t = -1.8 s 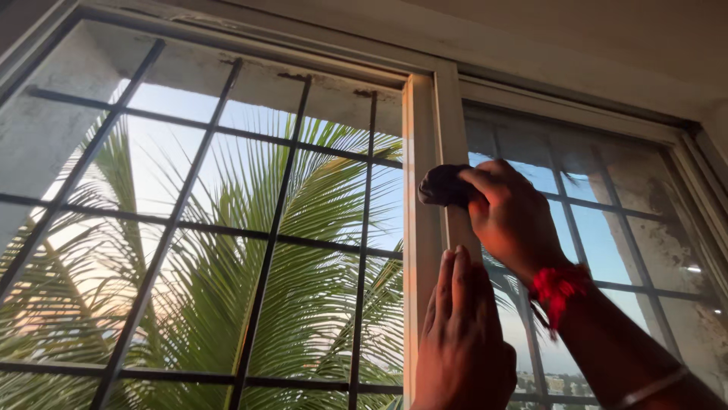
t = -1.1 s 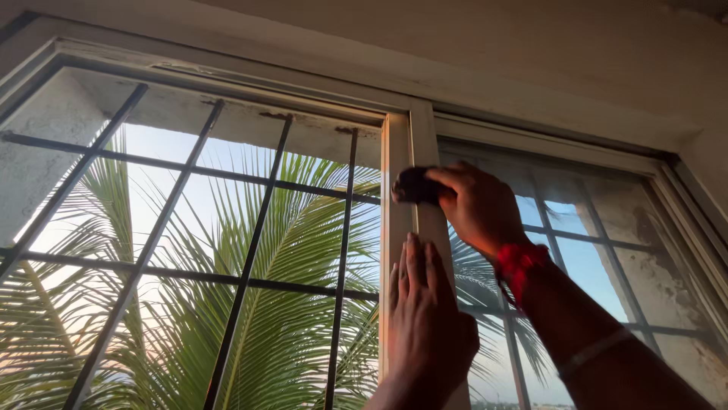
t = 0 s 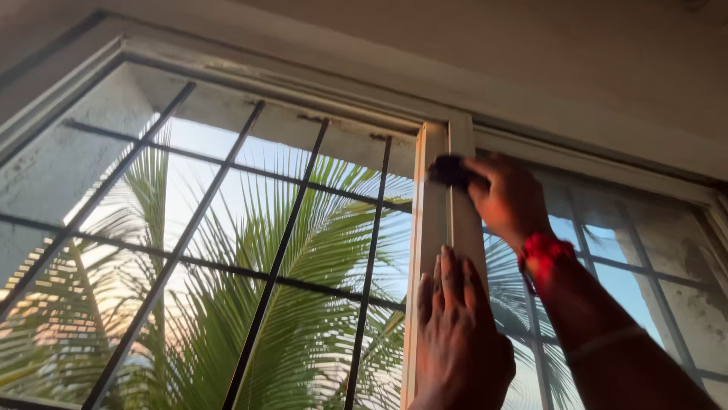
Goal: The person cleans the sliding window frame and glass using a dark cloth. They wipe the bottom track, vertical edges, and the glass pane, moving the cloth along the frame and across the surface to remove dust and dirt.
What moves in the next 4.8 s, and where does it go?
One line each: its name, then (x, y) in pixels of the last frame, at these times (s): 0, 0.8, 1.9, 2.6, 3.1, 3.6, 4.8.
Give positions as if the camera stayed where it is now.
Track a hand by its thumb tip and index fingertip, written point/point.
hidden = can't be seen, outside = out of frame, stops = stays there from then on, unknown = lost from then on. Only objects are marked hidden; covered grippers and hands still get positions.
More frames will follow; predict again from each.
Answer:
dark cloth: (450, 171) (433, 258) (489, 372) outside outside outside hidden
left hand: (491, 334)/(456, 258) outside/(457, 338) outside outside outside outside unknown
right hand: (471, 185)/(467, 165) (460, 264)/(444, 248) (524, 409)/(518, 371) outside outside outside unknown

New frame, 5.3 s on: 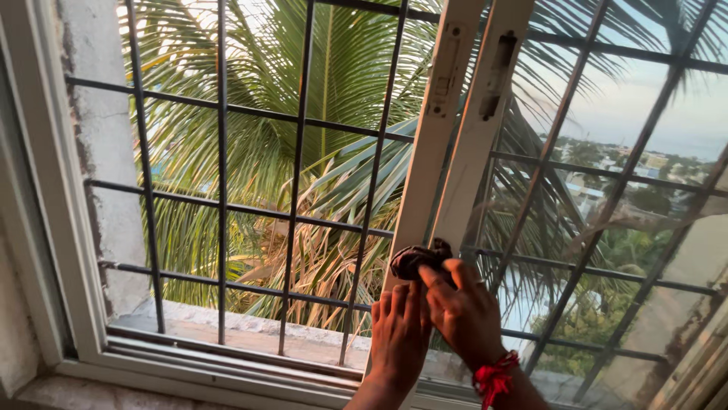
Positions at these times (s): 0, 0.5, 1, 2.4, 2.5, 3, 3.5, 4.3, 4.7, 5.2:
dark cloth: (420, 260) (428, 277) (422, 309) (424, 373) (424, 391) outside outside (441, 383) (421, 353) (448, 386)
left hand: (428, 309)/(415, 277) (430, 338)/(413, 308) (430, 348)/(413, 332) (404, 406)/(408, 401) outside/(408, 405) outside/(397, 397) (410, 394)/(401, 407) (424, 376)/(422, 360) (421, 378)/(410, 345) (444, 399)/(451, 368)
right hand: (432, 292)/(425, 265) (442, 301)/(438, 282) (434, 338)/(429, 317) (438, 400)/(433, 389) outside/(430, 405) outside outside (463, 403)/(464, 388) (471, 395)/(471, 378) (498, 398)/(495, 397)

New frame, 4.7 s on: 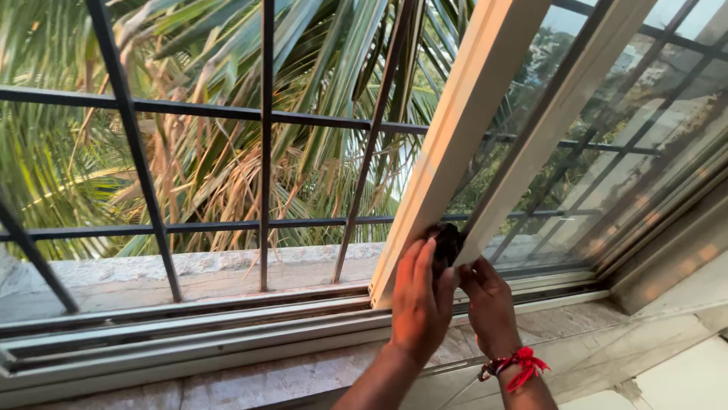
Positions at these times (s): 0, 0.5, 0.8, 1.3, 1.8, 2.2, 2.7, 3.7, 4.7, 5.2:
dark cloth: (445, 245) (451, 267) (466, 264) (482, 274) (453, 324) (461, 306) (452, 264) (462, 252) (495, 208) (499, 204)
left hand: (447, 270)/(431, 238) (447, 279)/(452, 250) (457, 269)/(468, 242) (466, 269)/(476, 250) (450, 302)/(458, 291) (453, 278)/(448, 272) (436, 309)/(441, 310) (438, 310)/(443, 311) (441, 307)/(445, 309) (443, 313)/(446, 312)
right hand: (464, 269)/(458, 254) (480, 265)/(475, 264) (486, 273)/(484, 251) (498, 266)/(491, 249) (475, 272)/(481, 263) (451, 306)/(471, 287) (450, 293)/(444, 269) (460, 283)/(458, 264) (492, 238)/(487, 218) (498, 234)/(494, 211)

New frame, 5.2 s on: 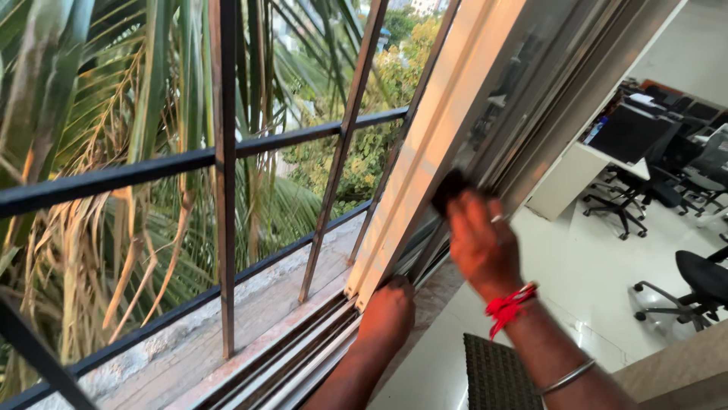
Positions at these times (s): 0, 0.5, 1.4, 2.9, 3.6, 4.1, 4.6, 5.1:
dark cloth: (453, 191) (431, 231) (465, 187) (477, 172) (509, 130) (537, 90) (513, 85) (532, 39)
left hand: (406, 303)/(408, 301) (407, 309)/(409, 306) (442, 245)/(443, 243) (465, 224)/(463, 219) (467, 218)/(462, 206) (467, 223)/(465, 218) (472, 174)/(473, 169) (470, 172)/(470, 168)
right hand: (457, 220)/(451, 200) (439, 263)/(432, 238) (473, 208)/(460, 189) (485, 213)/(479, 174) (520, 160)/(512, 133) (537, 129)/(541, 88) (525, 120)/(520, 86) (538, 84)/(536, 47)

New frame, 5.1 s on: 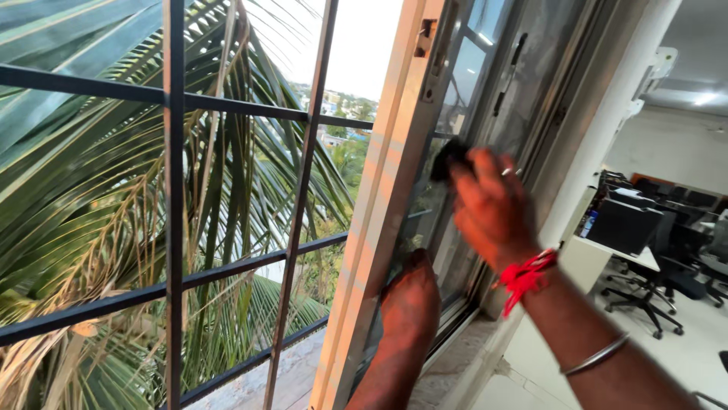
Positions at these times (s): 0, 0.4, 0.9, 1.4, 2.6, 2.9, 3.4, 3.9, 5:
dark cloth: (450, 161) (440, 201) (456, 213) (460, 235) (451, 155) (459, 137) (472, 104) (475, 101) (491, 52)
left hand: (424, 274)/(425, 269) (421, 282)/(422, 274) (413, 286)/(414, 274) (420, 290)/(421, 278) (424, 275)/(422, 253) (448, 251)/(440, 221) (455, 218)/(453, 199) (457, 209)/(451, 203) (483, 141)/(481, 119)
right hand: (465, 196)/(455, 166) (448, 231)/(442, 206) (455, 219)/(469, 206) (460, 236)/(463, 232) (460, 195)/(448, 166) (461, 165)/(459, 135) (485, 142)/(470, 104) (487, 145)/(473, 105) (512, 96)/(496, 59)

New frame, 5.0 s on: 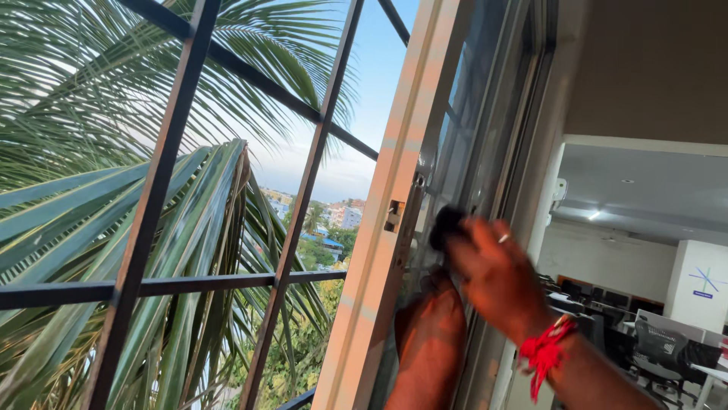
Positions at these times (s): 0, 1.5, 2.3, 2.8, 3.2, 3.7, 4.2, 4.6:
dark cloth: (447, 229) (455, 211) (465, 183) (477, 158) (468, 168) (470, 178) (479, 151) (487, 120)
left hand: (445, 300)/(441, 276) (463, 255)/(466, 249) (456, 264)/(450, 260) (451, 247)/(453, 270) (459, 228)/(457, 225) (461, 230)/(461, 226) (460, 233)/(462, 225) (459, 197)/(467, 210)
right hand: (468, 269)/(452, 237) (477, 229)/(459, 203) (487, 207)/(471, 178) (493, 175)/(482, 153) (494, 185)/(474, 165) (496, 192)/(477, 173) (503, 163)/(485, 146) (494, 130)/(489, 108)

